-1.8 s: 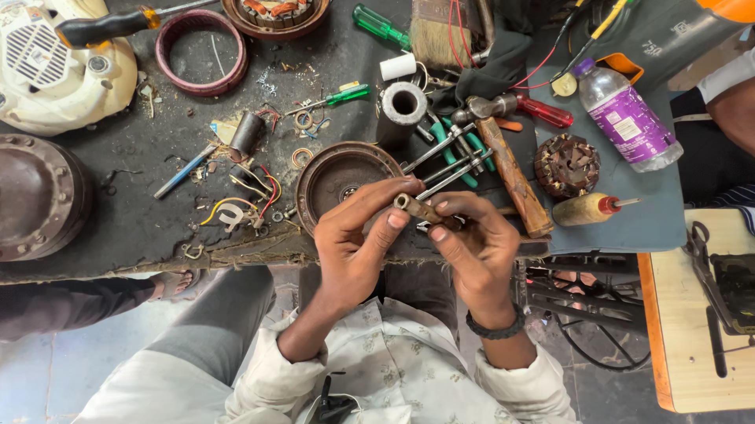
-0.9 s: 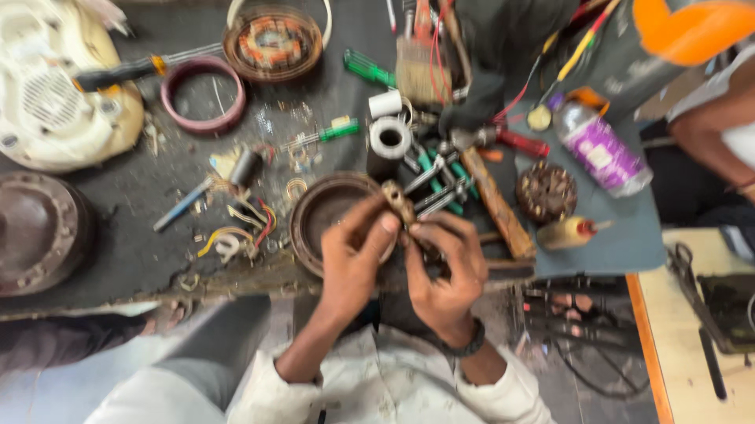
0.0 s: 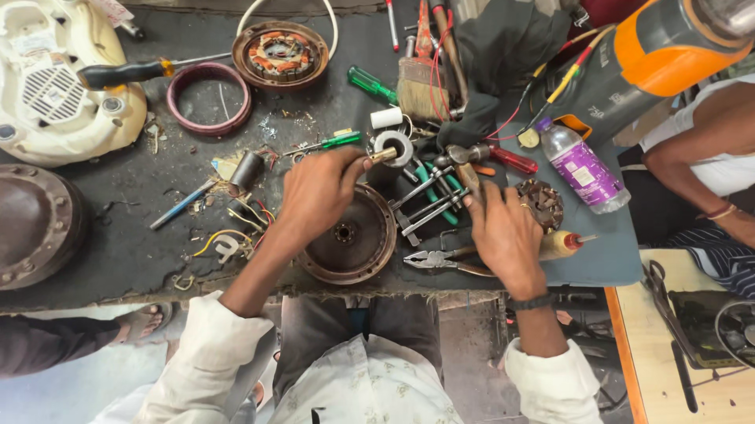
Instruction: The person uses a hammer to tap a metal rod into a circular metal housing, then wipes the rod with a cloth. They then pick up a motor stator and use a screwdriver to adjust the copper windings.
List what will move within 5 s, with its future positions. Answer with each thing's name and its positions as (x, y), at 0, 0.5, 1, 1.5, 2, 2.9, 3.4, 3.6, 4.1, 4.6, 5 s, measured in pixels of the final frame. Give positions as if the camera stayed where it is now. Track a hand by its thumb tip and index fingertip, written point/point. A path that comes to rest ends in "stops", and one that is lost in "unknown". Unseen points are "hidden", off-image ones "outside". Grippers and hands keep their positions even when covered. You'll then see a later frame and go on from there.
wooden-handled ball-peen hammer: (473, 188) (502, 176) (441, 180) (442, 187) (439, 170) (502, 110) (462, 143) (497, 108) (466, 122) (445, 163) (490, 110)
left hand: (365, 162)/(364, 162) (367, 171)/(366, 167) (368, 173)/(363, 166) (370, 170)/(363, 161) (371, 175)/(363, 162) (368, 180)/(366, 161) (368, 176)/(368, 165) (371, 164)/(373, 164) (364, 162)/(374, 182) (363, 161)/(373, 182) (370, 167)/(365, 164)
right hand: (471, 203)/(485, 190) (485, 188)/(490, 169) (432, 210)/(447, 164) (439, 218)/(449, 185) (436, 200)/(450, 167) (477, 154)/(504, 126) (451, 183)/(464, 153) (472, 152)/(495, 114) (452, 166)/(463, 131) (441, 193)/(450, 166) (457, 140)/(490, 115)

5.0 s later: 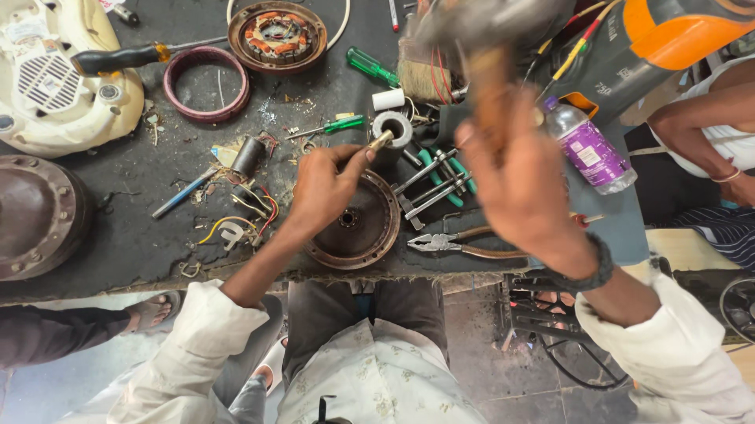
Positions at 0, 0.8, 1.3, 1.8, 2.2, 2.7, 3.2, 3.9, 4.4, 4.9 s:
short metal rod: (372, 147) (370, 150) (376, 155) (369, 156) (372, 155) (371, 159) (375, 155) (364, 165) stops
wooden-handled ball-peen hammer: (493, 88) (450, 149) (447, 151) (458, 131) (456, 130) (486, 102) (455, 146) (452, 154) (461, 131) (533, 80)
left hand: (369, 153)/(364, 151) (349, 179)/(357, 142) (349, 182)/(367, 145) (371, 168)/(360, 153) (368, 170)/(361, 150) (363, 174)/(361, 152) (351, 184)/(362, 156) (372, 171)/(360, 158) (371, 164)/(368, 161) (368, 159)/(377, 183)
right hand: (459, 120)/(493, 93) (450, 181)/(462, 158) (433, 176)/(454, 154) (452, 168)/(466, 139) (438, 154)/(459, 131) (471, 144)/(492, 125) (450, 177)/(468, 157) (444, 182)/(461, 163) (445, 154)/(469, 136) (498, 125)/(520, 108)

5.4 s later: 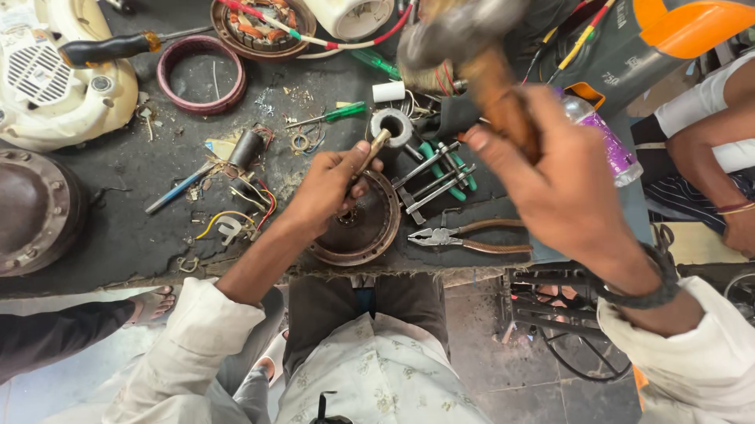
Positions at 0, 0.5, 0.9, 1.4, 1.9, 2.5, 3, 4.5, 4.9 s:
short metal rod: (365, 163) (364, 159) (362, 159) (358, 152) (368, 166) (368, 164) (369, 154) (352, 177) (381, 175)
wooden-handled ball-peen hammer: (500, 100) (459, 128) (478, 119) (451, 147) (496, 100) (575, 74) (487, 111) (479, 147) (483, 190)
left hand: (364, 145)/(381, 173) (363, 138)/(381, 166) (363, 146)/(380, 164) (357, 143)/(374, 165) (366, 149)/(385, 180) (365, 146)/(383, 167) (369, 145)/(383, 166) (354, 143)/(380, 168) (384, 180)/(394, 169)
right hand: (478, 143)/(504, 114) (449, 162)/(476, 146) (462, 157)/(488, 131) (447, 178)/(465, 161) (461, 115)/(488, 98) (517, 106)/(536, 93) (470, 139)/(501, 132) (461, 170)/(485, 153) (476, 201)/(500, 181)

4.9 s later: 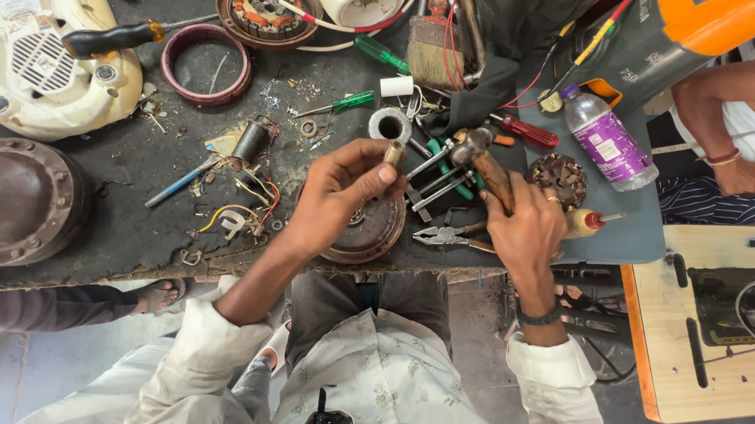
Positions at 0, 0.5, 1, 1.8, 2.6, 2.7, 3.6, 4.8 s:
short metal rod: (388, 165) (403, 169) (337, 170) (377, 202) (362, 201) (360, 199) (347, 195) hidden
wooden-handled ball-peen hammer: (495, 180) (500, 175) (509, 189) stops
round brown metal housing: (353, 212) (353, 212) (353, 212) (350, 206) (338, 202) (336, 200) (336, 197) (358, 181)
left hand: (391, 170)/(402, 158) (405, 179)/(403, 154) (321, 158)/(320, 138) (306, 213)/(295, 205) (323, 189)/(301, 155) (323, 185)/(297, 155) (327, 195)/(304, 164) (349, 164)/(359, 147)
right hand: (487, 191)/(514, 171) (485, 186)/(514, 164) (445, 202)/(473, 169) (380, 206)/(384, 191) (424, 147)/(398, 190) (417, 144)/(400, 189) (373, 140)/(373, 185) (349, 203)/(362, 199)

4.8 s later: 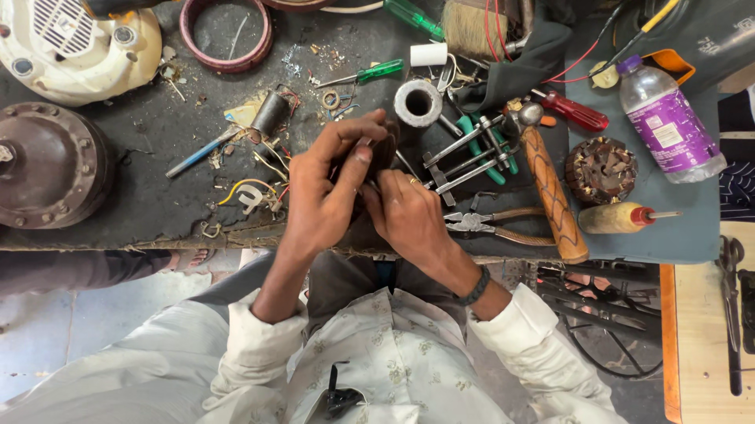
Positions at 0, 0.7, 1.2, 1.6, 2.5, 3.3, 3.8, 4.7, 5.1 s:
short metal rod: hidden (378, 191) hidden hidden hidden hidden hidden (334, 161) (331, 166)
round brown metal housing: (368, 171) (365, 172) (371, 164) (368, 169) (370, 171) (375, 170) (376, 169) (383, 178) (375, 185)
left hand: (362, 150)/(374, 131) (370, 152)/(384, 141) (363, 146)/(375, 140) (367, 151)/(380, 145) (369, 152)/(384, 144) (367, 155)/(382, 146) (367, 155)/(381, 145) (389, 169)/(406, 156) (392, 173)/(407, 157)
right hand: (364, 188)/(379, 185) (365, 184)/(369, 202) (364, 190)/(368, 182) (363, 171)/(365, 190) (374, 190)/(376, 169) (380, 184)/(381, 182) (380, 180)/(385, 189) (359, 188)/(362, 166) (364, 204)/(370, 176)

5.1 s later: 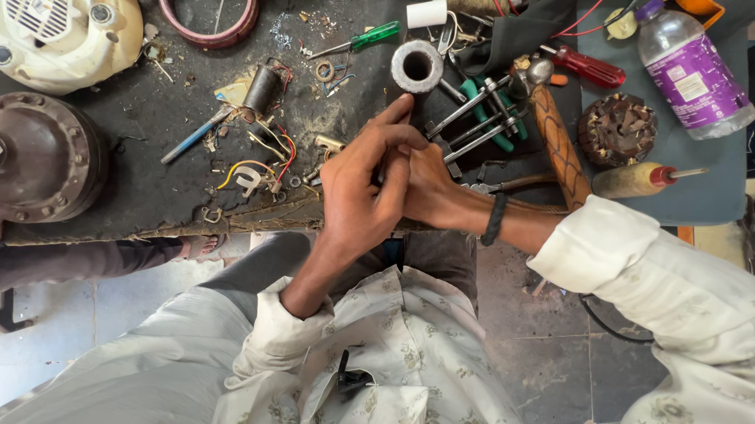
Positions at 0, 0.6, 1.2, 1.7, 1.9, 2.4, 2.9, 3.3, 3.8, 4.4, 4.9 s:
short metal rod: (332, 144) (337, 140) (328, 156) (324, 153) (323, 158) (321, 154) (321, 153) (345, 156) (372, 159) stops
round brown metal housing: (377, 168) (386, 159) (378, 160) (375, 158) (376, 157) (374, 155) (376, 153) (366, 151) (381, 146) (386, 145) (371, 153)
left hand: (397, 154)/(412, 136) (396, 155)/(411, 135) (387, 175)/(394, 164) (382, 175)/(386, 164) (386, 173)/(390, 160) (388, 166)/(392, 158) (383, 166)/(390, 156) (351, 163)/(360, 151) (363, 157)/(371, 153) (371, 158)/(379, 154) (347, 155)/(354, 153)
right hand: (369, 184)/(374, 153) (369, 180)/(371, 162) (358, 184)/(354, 154) (356, 179)/(343, 140) (359, 176)/(350, 137) (359, 181)/(348, 152) (364, 172)/(356, 133) (369, 158)/(373, 135) (371, 169)/(388, 160) (379, 165)/(390, 166) (375, 163)/(384, 155)

